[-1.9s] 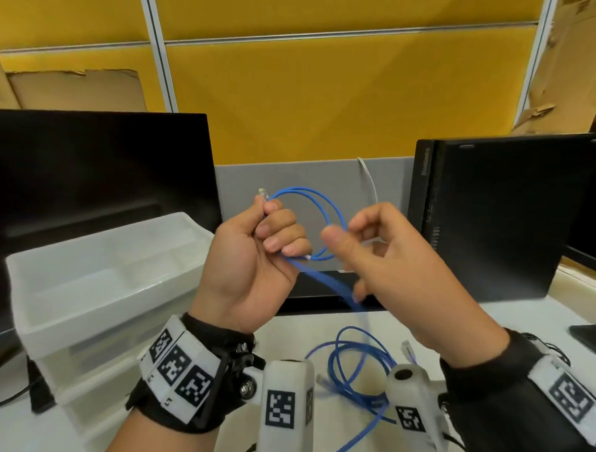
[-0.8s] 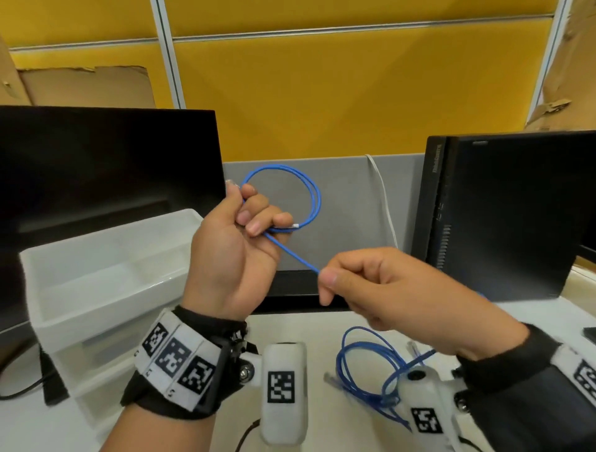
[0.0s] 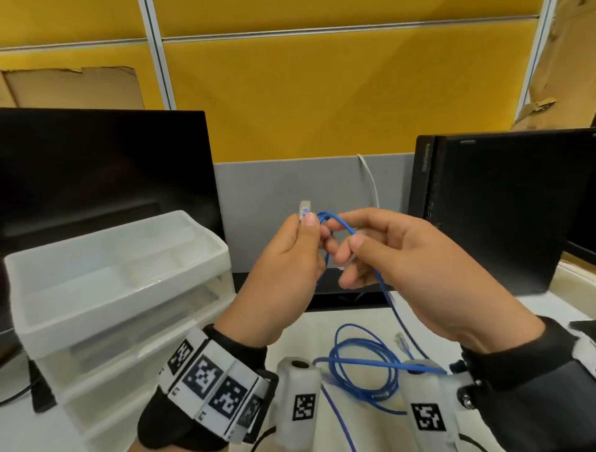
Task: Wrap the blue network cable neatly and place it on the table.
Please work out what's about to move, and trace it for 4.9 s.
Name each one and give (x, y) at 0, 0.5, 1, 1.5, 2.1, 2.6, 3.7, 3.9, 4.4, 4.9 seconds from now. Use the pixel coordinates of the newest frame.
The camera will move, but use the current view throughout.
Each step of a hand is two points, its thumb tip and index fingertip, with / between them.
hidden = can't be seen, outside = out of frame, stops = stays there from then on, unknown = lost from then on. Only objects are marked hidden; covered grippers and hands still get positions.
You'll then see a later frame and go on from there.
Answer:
blue network cable: (335, 233) (265, 210) (339, 244) (326, 225) (277, 203) (330, 250) (343, 259) (338, 252) (254, 211) (327, 233)
left hand: (312, 214)/(331, 242) (236, 196)/(232, 204) (305, 207)/(321, 230) (294, 196)/(313, 218) (232, 171)/(252, 188) (305, 201)/(318, 229) (318, 219)/(342, 242) (307, 207)/(323, 232) (208, 179)/(234, 198) (299, 199)/(329, 229)
right hand: (355, 243)/(329, 230) (291, 291)/(300, 305) (371, 206)/(362, 227) (339, 213)/(339, 205) (363, 233)/(356, 249) (355, 217)/(323, 212) (361, 228)/(329, 212) (343, 231)/(328, 197) (369, 211)/(358, 234) (324, 242)/(315, 234)

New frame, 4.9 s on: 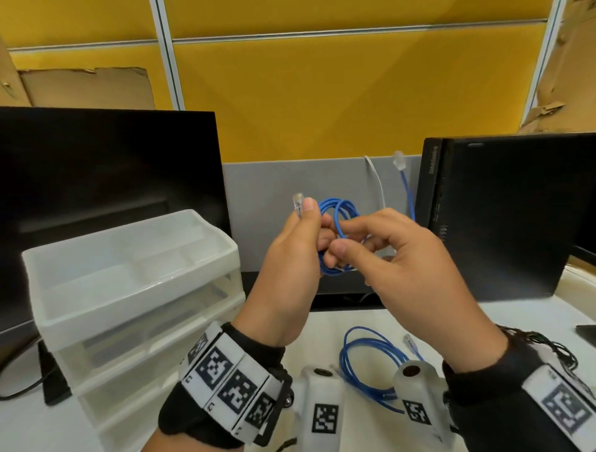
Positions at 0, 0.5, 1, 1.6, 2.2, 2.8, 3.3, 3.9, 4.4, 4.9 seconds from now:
blue network cable: (338, 233) (338, 239) (326, 219) (305, 216) (303, 214) (345, 255) (304, 230) (337, 245) (359, 269) (363, 257)
left hand: (311, 199)/(340, 229) (325, 209)/(338, 228) (282, 195)/(301, 212) (255, 189)/(277, 209) (253, 186)/(278, 205) (315, 207)/(328, 231) (272, 201)/(282, 216) (313, 209)/(323, 236) (338, 224)/(345, 260) (337, 223)/(365, 234)
right hand: (336, 242)/(327, 233) (338, 263)/(318, 244) (325, 238)/(338, 202) (367, 227)/(362, 210) (360, 248)/(339, 228) (352, 242)/(328, 195) (419, 183)/(401, 188) (375, 230)/(355, 241) (347, 234)/(340, 205) (365, 228)/(354, 224)

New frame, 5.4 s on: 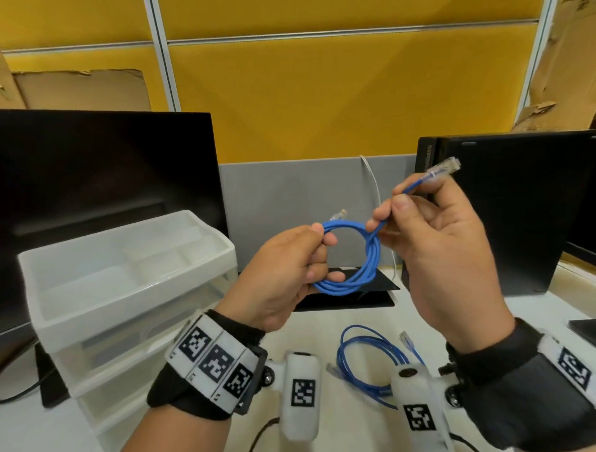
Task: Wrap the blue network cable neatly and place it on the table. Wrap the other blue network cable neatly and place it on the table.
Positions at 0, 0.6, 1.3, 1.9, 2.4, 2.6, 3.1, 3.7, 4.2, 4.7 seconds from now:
blue network cable: (346, 258) (373, 263) (362, 266) (359, 263) outside outside outside outside stops
blue network cable: (372, 363) (372, 363) (372, 363) (372, 363) (372, 363) (372, 363) (372, 363) (389, 377) (358, 355) (359, 371)
left hand: (320, 227)/(339, 241) (351, 235)/(371, 238) (332, 230)/(339, 243) (322, 226)/(342, 233) (402, 277)/(415, 301) (479, 330)/(487, 351) (554, 416)/(546, 428) (369, 398)/(374, 375) (355, 329)/(357, 337) (359, 353)/(358, 357)
right hand: (399, 200)/(394, 195) (390, 225)/(373, 209) (380, 238)/(354, 249) (348, 244)/(328, 226) (445, 282)/(441, 283) (524, 341)/(522, 336) outside (424, 400)/(421, 390) (381, 365)/(386, 373) (386, 318)/(386, 328)

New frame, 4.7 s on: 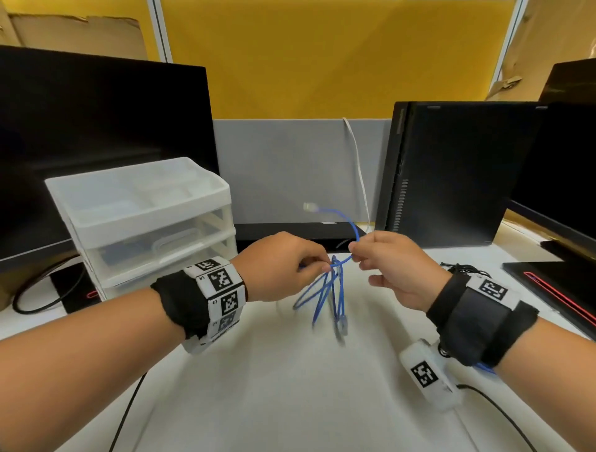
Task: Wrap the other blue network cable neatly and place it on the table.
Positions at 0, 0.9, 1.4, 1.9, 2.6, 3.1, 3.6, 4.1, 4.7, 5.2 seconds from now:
blue network cable: (328, 282) (343, 270) (348, 266) (336, 276) (342, 252) (336, 228) (336, 233) (330, 237) (334, 272) (339, 263)
left hand: (328, 265)/(327, 270) (315, 228)/(324, 232) (320, 248)/(334, 256) (321, 217)/(320, 242) (284, 202)/(276, 229) (298, 215)/(307, 241) (294, 212)/(311, 235) (300, 214)/(315, 237) (299, 223)/(296, 253) (318, 212)/(327, 239)
right hand: (351, 244)/(351, 252) (386, 244)/(362, 231) (373, 241)/(346, 234) (356, 255)/(345, 262) (387, 240)/(383, 242) (357, 247)/(354, 247) (343, 264)/(341, 264) (337, 262)/(341, 260) (383, 239)/(376, 227) (342, 232)/(332, 243)

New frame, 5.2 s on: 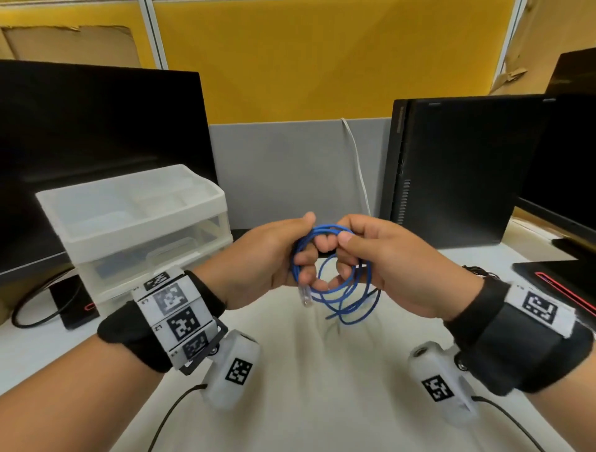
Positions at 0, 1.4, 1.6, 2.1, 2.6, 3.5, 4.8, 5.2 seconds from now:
blue network cable: (337, 272) (316, 249) (317, 247) (315, 238) (265, 259) (336, 256) (304, 251) (308, 255)
left hand: (314, 218)/(324, 246) (285, 219)/(295, 240) (282, 220)/(296, 238) (279, 207)/(296, 232) (231, 229)/(248, 241) (311, 209)/(328, 229) (272, 204)/(297, 222) (289, 200)/(292, 236)
right hand: (341, 239)/(331, 250) (337, 239)/(312, 245) (345, 221)/(316, 236) (346, 225)/(336, 239) (463, 182)/(446, 186) (344, 210)/(345, 236) (334, 241)/(325, 240) (333, 248)/(321, 254)

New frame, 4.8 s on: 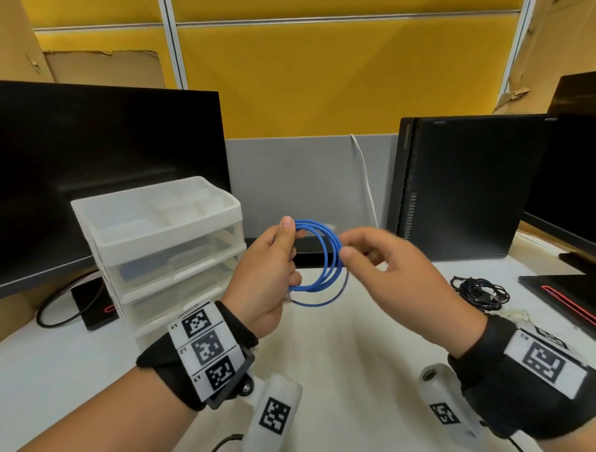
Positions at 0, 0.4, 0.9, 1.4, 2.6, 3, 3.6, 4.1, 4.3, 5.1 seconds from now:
blue network cable: (317, 259) (321, 263) (283, 230) (317, 235) (311, 208) (333, 190) (278, 178) (295, 178) (297, 178) (339, 214)
left hand: (287, 214)/(309, 232) (303, 211)/(305, 244) (244, 189)/(256, 215) (282, 219)/(298, 238) (276, 186)/(290, 209) (299, 165)/(317, 183) (236, 157)/(255, 171) (259, 166)/(280, 182) (267, 176)/(285, 184) (317, 176)/(327, 193)
right hand: (344, 250)/(336, 249) (343, 257)/(332, 262) (359, 269)/(357, 287) (351, 237)/(339, 249) (380, 193)/(368, 201) (353, 169)/(341, 173) (415, 156)/(402, 167) (357, 172)/(352, 176) (331, 187)/(321, 189) (339, 199)/(333, 210)

